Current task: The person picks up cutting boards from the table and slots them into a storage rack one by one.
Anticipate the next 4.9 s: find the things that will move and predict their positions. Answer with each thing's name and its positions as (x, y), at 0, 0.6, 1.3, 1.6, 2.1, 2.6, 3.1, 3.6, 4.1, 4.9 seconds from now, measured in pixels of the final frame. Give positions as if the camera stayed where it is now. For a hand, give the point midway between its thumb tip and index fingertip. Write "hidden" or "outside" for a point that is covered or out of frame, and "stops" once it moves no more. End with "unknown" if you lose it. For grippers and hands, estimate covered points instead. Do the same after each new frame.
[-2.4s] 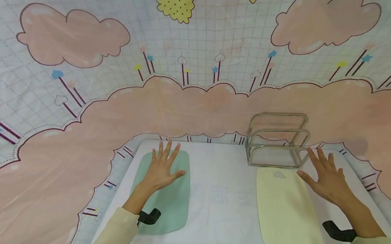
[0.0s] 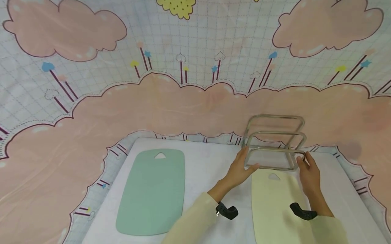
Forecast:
metal wire rack: (274, 143) (271, 142) (267, 142) (264, 142) (258, 141) (255, 141) (251, 141) (243, 140) (237, 141) (230, 142)
left hand: (249, 155) (252, 155) (247, 154) (243, 154) (236, 152) (232, 153) (228, 152) (220, 152) (214, 152) (206, 156)
right hand: (300, 155) (297, 155) (292, 155) (288, 154) (281, 154) (276, 154) (271, 154) (263, 153) (258, 153) (252, 154)

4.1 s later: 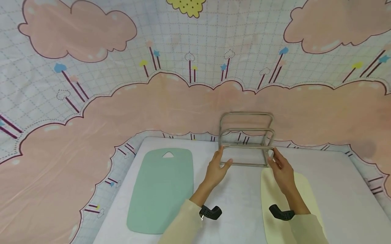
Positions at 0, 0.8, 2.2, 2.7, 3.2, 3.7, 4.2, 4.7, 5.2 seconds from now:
metal wire rack: (246, 140) (239, 141) (230, 146) (226, 148) (224, 152) (224, 156) (224, 160) (224, 163) (224, 164)
left hand: (223, 151) (215, 156) (210, 166) (205, 170) (200, 172) (196, 172) (195, 174) (193, 177) (193, 179)
right hand: (268, 152) (261, 153) (253, 156) (249, 158) (248, 165) (247, 174) (245, 181) (243, 184) (243, 186)

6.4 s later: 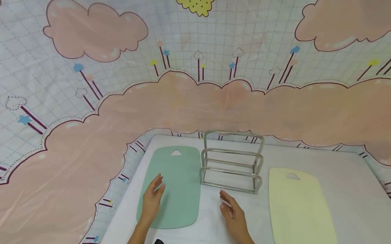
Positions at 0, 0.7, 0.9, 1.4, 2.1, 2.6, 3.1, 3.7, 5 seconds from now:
green cutting board: (170, 186) (170, 186) (170, 186) (172, 187) (166, 180) (161, 170) (160, 158) (162, 141) (190, 135)
left hand: (158, 179) (139, 178) (139, 176) (141, 173) (129, 164) (120, 161) (122, 154) (128, 137) (157, 132)
right hand: (217, 197) (198, 195) (198, 192) (198, 189) (192, 179) (186, 168) (187, 154) (192, 139) (218, 136)

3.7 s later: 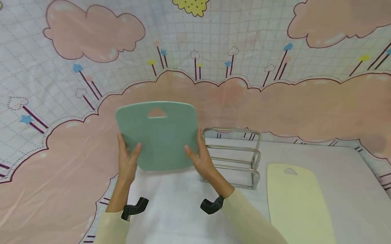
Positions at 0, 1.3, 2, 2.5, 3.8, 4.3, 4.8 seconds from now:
green cutting board: (160, 138) (188, 131) (199, 131) (207, 130) (229, 133) (233, 133) (234, 133)
left hand: (127, 135) (155, 130) (165, 131) (172, 131) (191, 130) (196, 129) (198, 128)
right hand: (190, 136) (215, 133) (226, 133) (236, 135) (259, 136) (264, 137) (264, 137)

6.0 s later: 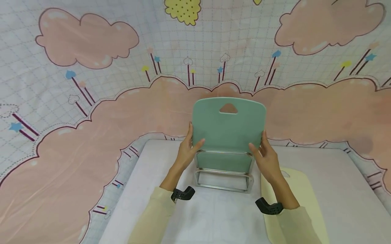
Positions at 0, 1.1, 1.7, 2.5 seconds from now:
left hand: (192, 130) (195, 154) (215, 166) (245, 187)
right hand: (253, 138) (284, 160) (303, 184) (316, 201)

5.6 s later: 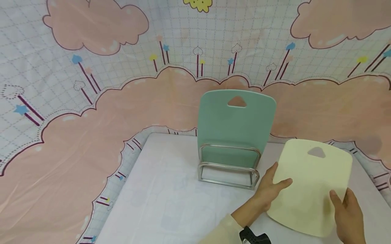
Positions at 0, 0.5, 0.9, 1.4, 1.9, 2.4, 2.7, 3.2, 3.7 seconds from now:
pale yellow cutting board: (310, 186) (318, 171) (312, 163) (298, 159) (290, 158) (282, 157) (276, 156) (261, 154) (248, 153)
left hand: (280, 170) (281, 161) (274, 156) (261, 153) (253, 153) (245, 152) (239, 151) (225, 150) (215, 148)
right hand: (335, 186) (337, 178) (329, 170) (315, 167) (311, 165) (303, 166) (299, 166) (284, 164) (271, 162)

